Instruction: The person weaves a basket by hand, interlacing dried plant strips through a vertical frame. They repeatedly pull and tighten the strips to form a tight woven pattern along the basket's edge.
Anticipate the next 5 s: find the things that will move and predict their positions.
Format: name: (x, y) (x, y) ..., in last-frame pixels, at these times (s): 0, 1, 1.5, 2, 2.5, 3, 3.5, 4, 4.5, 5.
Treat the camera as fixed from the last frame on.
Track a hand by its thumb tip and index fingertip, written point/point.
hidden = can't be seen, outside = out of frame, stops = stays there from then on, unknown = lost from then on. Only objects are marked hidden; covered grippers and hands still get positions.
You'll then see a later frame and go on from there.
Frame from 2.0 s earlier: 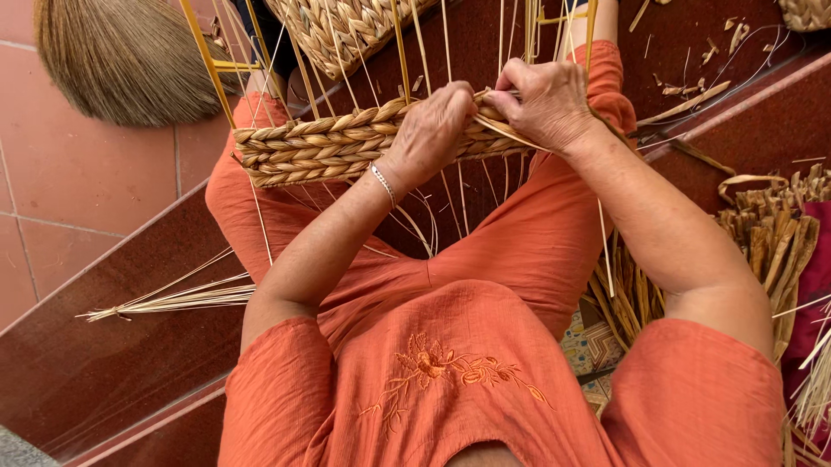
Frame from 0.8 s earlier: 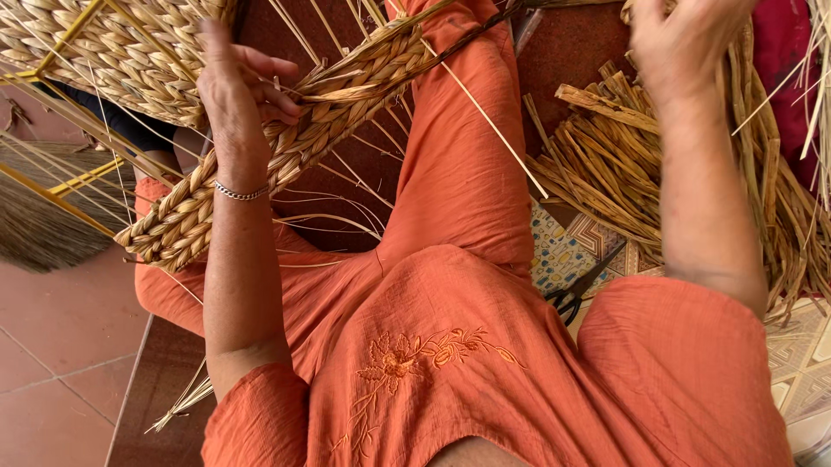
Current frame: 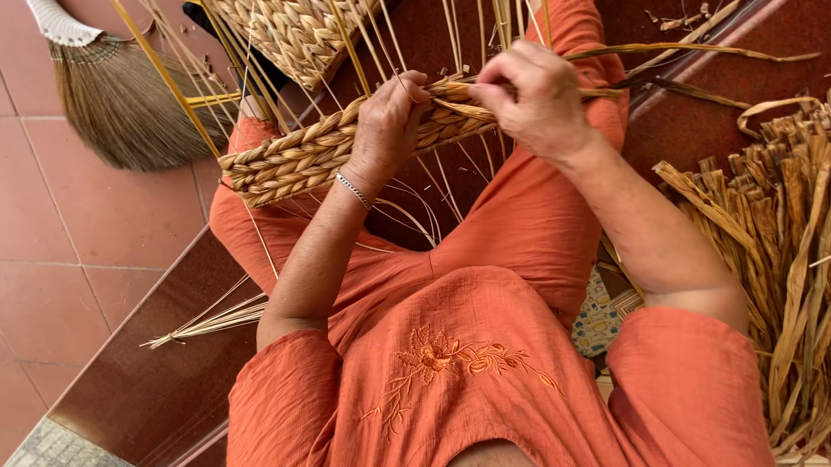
partly woven basket on yellow wire frame: (370, 130) (365, 123) (359, 125) (361, 128) (371, 133) (415, 109) (417, 107) (372, 118) (365, 112) (366, 115)
tapered dried plant strip: (649, 47) (625, 40) (580, 25) (597, 54) (616, 78) (633, 71) (621, 64) (564, 58) hidden hidden
long golden dried plant strip: (727, 227) (727, 227) (727, 227) (727, 227) (727, 227) (727, 227) (746, 195) (781, 135) (665, 66) (677, 60)
thin pale reed strip: hidden hidden (528, 93) (544, 74) (549, 101) (735, 98) (674, 125) (738, 14) (281, 243) (432, 0)
left hand: (424, 92)/(419, 96) (434, 64)/(445, 63) (473, 94)/(449, 85) (451, 73)/(441, 65) (426, 47)/(431, 30) outside/(434, 23) (454, 44)/(448, 24) (450, 65)/(443, 66) (446, 79)/(440, 79) (445, 46)/outside
right hand: (474, 87)/(487, 85) (515, 91)/(524, 86) (513, 16)/(531, 15) (506, 65)/(524, 35) (554, 70)/(566, 67) (799, 133)/(796, 136) (666, 207)/(671, 203) (598, 60)/(606, 61) (466, 56)/(484, 51) (500, 50)/(519, 44)

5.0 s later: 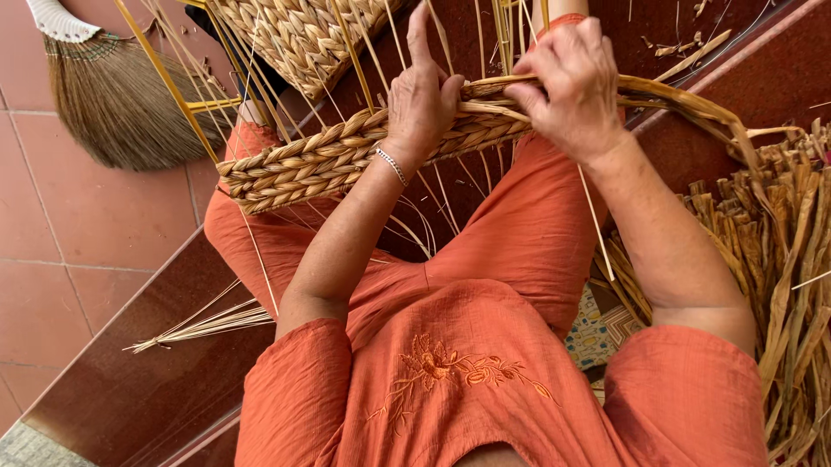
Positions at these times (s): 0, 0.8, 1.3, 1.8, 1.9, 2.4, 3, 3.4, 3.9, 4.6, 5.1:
long golden dried plant strip: (682, 100) (684, 99) (619, 111) (662, 100) (664, 101) (675, 102) (686, 81) outside (674, 46) (635, 76) (637, 55)
thin pale reed strip: hidden hidden (578, 91) (536, 114) (530, 104) hidden hidden hidden (556, 90) (581, 51) (632, 35)
left hand: (451, 75)/(413, 14) (477, 97)/(484, 69) (487, 114)/(471, 105) (461, 92)/(465, 84) (468, 79)/(457, 77) (458, 59)/(481, 23) (475, 78)/(507, 50) (515, 99)/(509, 88) (495, 86)/(489, 77) (461, 42)/(470, 32) outside/(474, 21)
right hand: (505, 84)/(525, 79) (510, 43)/(510, 43) (526, 61)/(535, 63) (494, 75)/(516, 64) (491, 73)/(514, 61) (553, 107)/(571, 95) (566, 104)/(572, 92) (567, 8)/outside (530, 76)/(541, 57) (652, 100)/(659, 92) (686, 86)/(684, 72)

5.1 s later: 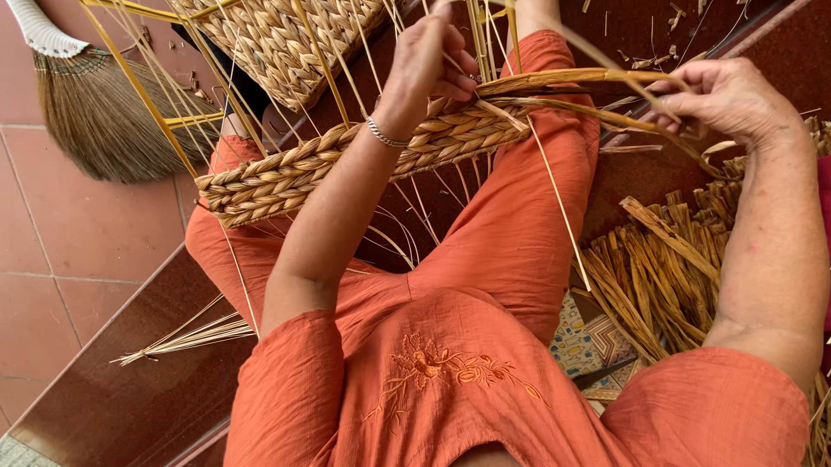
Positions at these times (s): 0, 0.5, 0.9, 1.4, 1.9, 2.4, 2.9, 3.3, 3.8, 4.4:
partly woven basket on yellow wire frame: (353, 153) (352, 156) (356, 160) (358, 158) (355, 161) (362, 158) (381, 140) (392, 138) (372, 137) (363, 141)
long golden dried plant strip: (610, 77) (606, 72) (612, 70) (638, 70) (638, 95) (661, 137) (614, 109) (617, 101) (568, 91) (623, 96)
thick tan dried plant strip: (686, 249) (686, 249) (686, 249) (686, 249) (686, 249) (686, 249) (686, 249) (716, 265) (701, 141) (683, 90)
thin pale reed strip: (604, 58) hidden hidden hidden (584, 114) (558, 116) hidden hidden hidden (438, 243)
left hand: (436, 4)/(456, 46) (465, 81)/(470, 56) (462, 90)/(471, 76) (475, 88)/(497, 80) (493, 79)/(490, 73) (485, 83)/(478, 86) (490, 50)/(491, 48) (499, 62)/(495, 58) (486, 76)/(478, 85) (483, 91)/(478, 92)
right hand: (658, 105)/(656, 92) (676, 103)/(700, 78) (505, 121)/(514, 103) (529, 66)/(535, 76) (523, 77)/(532, 73) (514, 93)/(536, 96) outside (653, 203)/(657, 208) (568, 58)/(576, 49) (498, 71)/(515, 56)

